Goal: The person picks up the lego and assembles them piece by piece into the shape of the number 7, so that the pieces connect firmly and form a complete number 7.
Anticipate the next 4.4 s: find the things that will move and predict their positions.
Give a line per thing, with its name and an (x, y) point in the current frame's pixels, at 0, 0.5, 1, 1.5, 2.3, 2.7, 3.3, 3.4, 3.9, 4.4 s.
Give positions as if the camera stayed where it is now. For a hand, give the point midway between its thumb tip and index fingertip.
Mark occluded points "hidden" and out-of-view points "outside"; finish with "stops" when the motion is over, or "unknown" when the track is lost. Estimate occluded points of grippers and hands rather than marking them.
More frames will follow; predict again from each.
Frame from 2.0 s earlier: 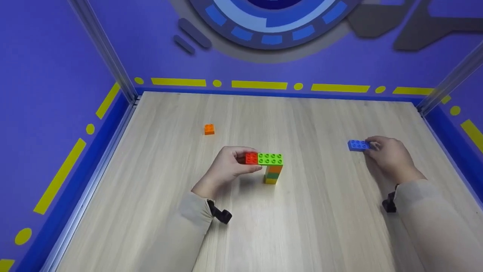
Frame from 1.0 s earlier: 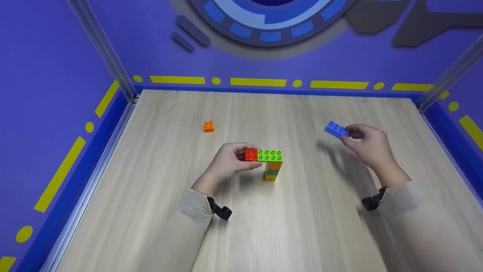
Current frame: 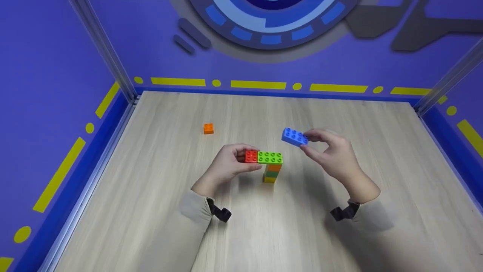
blue 2x4 lego brick: (294, 137) (276, 145) (268, 148) (263, 151) (261, 154) stops
right hand: (305, 145) (287, 152) (277, 154) (274, 157) (270, 159) stops

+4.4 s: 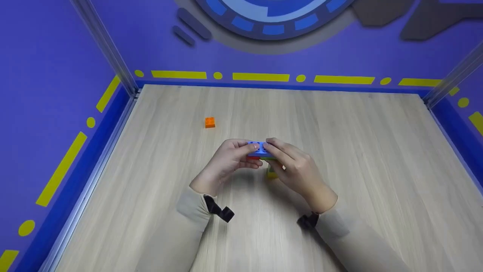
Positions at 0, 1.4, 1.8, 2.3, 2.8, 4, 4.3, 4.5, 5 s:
left hand: (263, 151) (263, 150) (264, 150) (263, 149) (264, 150) (265, 150) (265, 148) (258, 140) (210, 123)

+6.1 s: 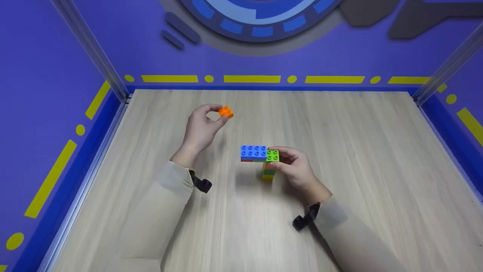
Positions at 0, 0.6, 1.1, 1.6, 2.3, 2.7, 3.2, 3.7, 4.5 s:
orange 2x2 lego brick: (226, 113) (266, 132) (277, 149) (274, 153) (274, 153) (273, 154) (273, 154) (273, 153) (273, 148)
left hand: (228, 116) (268, 135) (279, 152) (276, 155) (276, 156) (275, 157) (275, 157) (258, 154) (249, 155)
right hand: (270, 160) (270, 160) (271, 161) (271, 160) (271, 160) (270, 161) (270, 162) (269, 162) (281, 155)

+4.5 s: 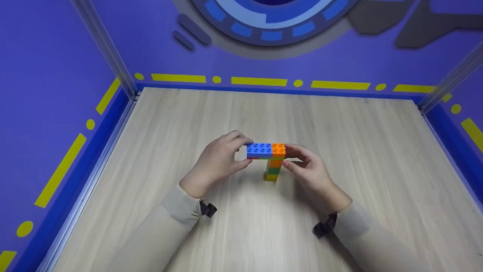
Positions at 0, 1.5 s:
blue 2x4 lego brick: (260, 150) (262, 125)
orange 2x2 lego brick: (278, 150) (276, 127)
red 2x2 lego brick: (254, 159) (256, 131)
multicolored lego tower with lime green top: (274, 167) (274, 150)
left hand: (254, 155) (255, 131)
right hand: (285, 156) (283, 145)

